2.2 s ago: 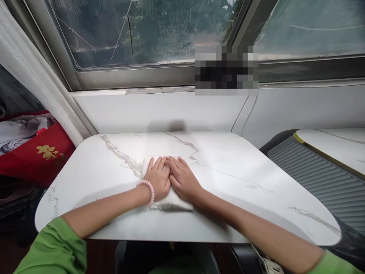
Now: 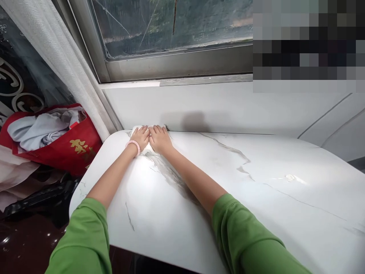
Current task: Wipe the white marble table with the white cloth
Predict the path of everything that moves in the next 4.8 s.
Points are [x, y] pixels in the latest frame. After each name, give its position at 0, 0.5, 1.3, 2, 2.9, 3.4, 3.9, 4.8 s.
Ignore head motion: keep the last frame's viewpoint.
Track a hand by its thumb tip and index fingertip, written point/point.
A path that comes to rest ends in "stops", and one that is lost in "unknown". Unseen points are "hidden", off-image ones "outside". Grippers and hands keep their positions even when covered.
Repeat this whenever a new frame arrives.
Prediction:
white cloth: [149, 140] [112, 194] [137, 142] [162, 203] [196, 141] [221, 164] [285, 255] [241, 147]
left hand: [148, 136]/[150, 132] [109, 188]/[118, 173] [136, 136]/[140, 131] [163, 196]/[162, 179] [199, 134]/[201, 131] [227, 159]/[226, 146] [300, 254]/[295, 218] [249, 142]/[248, 135]
right hand: [151, 137]/[149, 130] [110, 192]/[110, 172] [137, 134]/[135, 130] [165, 193]/[155, 180] [201, 133]/[194, 131] [229, 156]/[217, 149] [300, 242]/[272, 212] [254, 140]/[240, 136]

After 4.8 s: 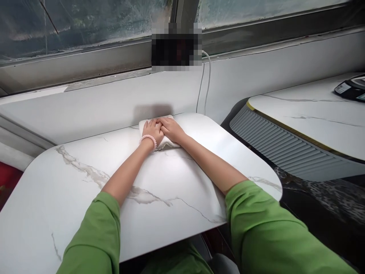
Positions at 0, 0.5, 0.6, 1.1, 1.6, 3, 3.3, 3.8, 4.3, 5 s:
white cloth: [159, 134] [226, 178] [234, 180] [207, 142] [190, 126] [143, 138] [144, 142] [140, 213] [107, 156] [106, 179]
left hand: [161, 128]/[162, 122] [238, 172]/[229, 155] [250, 177]/[240, 160] [212, 137]/[210, 129] [192, 120]/[193, 115] [143, 133]/[147, 128] [143, 135]/[146, 129] [141, 205]/[143, 183] [104, 151]/[110, 143] [107, 173]/[110, 161]
right hand: [162, 126]/[156, 125] [232, 165]/[220, 160] [244, 170]/[230, 163] [210, 133]/[201, 131] [192, 118]/[185, 118] [144, 131]/[140, 131] [144, 133]/[139, 133] [140, 201]/[129, 187] [105, 149]/[102, 148] [105, 171]/[101, 164]

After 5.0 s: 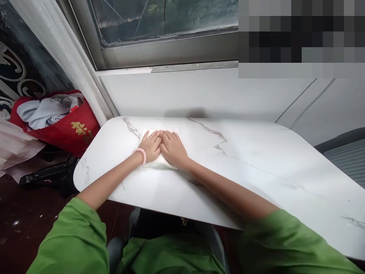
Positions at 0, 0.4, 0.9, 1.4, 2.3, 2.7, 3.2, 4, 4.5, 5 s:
white cloth: [159, 150] [143, 179] [137, 130] [132, 134] [111, 144] [132, 124] [140, 141] [175, 141] [181, 123] [208, 163]
left hand: [161, 146]/[165, 137] [143, 168]/[150, 158] [136, 123]/[142, 119] [132, 129]/[136, 123] [110, 139]/[115, 131] [131, 119]/[136, 115] [137, 138]/[141, 130] [178, 136]/[182, 127] [184, 116]/[187, 114] [214, 157]/[214, 145]
right hand: [162, 143]/[158, 137] [150, 171]/[139, 156] [138, 123]/[137, 116] [134, 129]/[132, 121] [112, 138]/[109, 132] [133, 118]/[131, 115] [142, 136]/[137, 129] [181, 134]/[175, 128] [188, 116]/[183, 111] [220, 155]/[209, 144]

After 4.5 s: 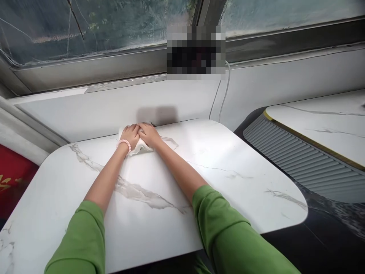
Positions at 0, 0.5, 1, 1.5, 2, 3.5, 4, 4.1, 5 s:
white cloth: [137, 140] [166, 179] [202, 199] [175, 139] [188, 155] [208, 141] [209, 208] [202, 201] [167, 138]
left hand: [138, 133]/[141, 129] [170, 172]/[168, 158] [211, 190]/[203, 168] [179, 132]/[178, 125] [195, 148]/[188, 136] [212, 136]/[210, 127] [223, 206]/[217, 179] [212, 194]/[208, 171] [170, 131]/[170, 125]
right hand: [141, 132]/[135, 129] [173, 170]/[162, 161] [207, 184]/[193, 175] [178, 130]/[171, 129] [194, 146]/[182, 138] [212, 133]/[203, 129] [218, 199]/[204, 180] [208, 189]/[195, 174] [171, 129]/[165, 127]

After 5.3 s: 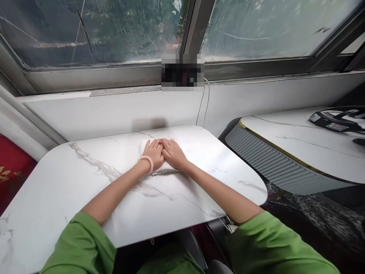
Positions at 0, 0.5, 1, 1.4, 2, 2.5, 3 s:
white cloth: [160, 157] [141, 191] [125, 144] [126, 146] [99, 213] [91, 159] [80, 163]
left hand: [164, 152]/[163, 143] [143, 184]/[146, 169] [126, 138]/[131, 135] [127, 140]/[130, 135] [101, 205]/[108, 187] [90, 151]/[97, 146] [80, 157]/[86, 150]
right hand: [164, 149]/[158, 144] [142, 179]/[136, 173] [127, 136]/[124, 137] [128, 138]/[125, 137] [100, 201]/[95, 190] [90, 149]/[88, 148] [80, 154]/[79, 152]

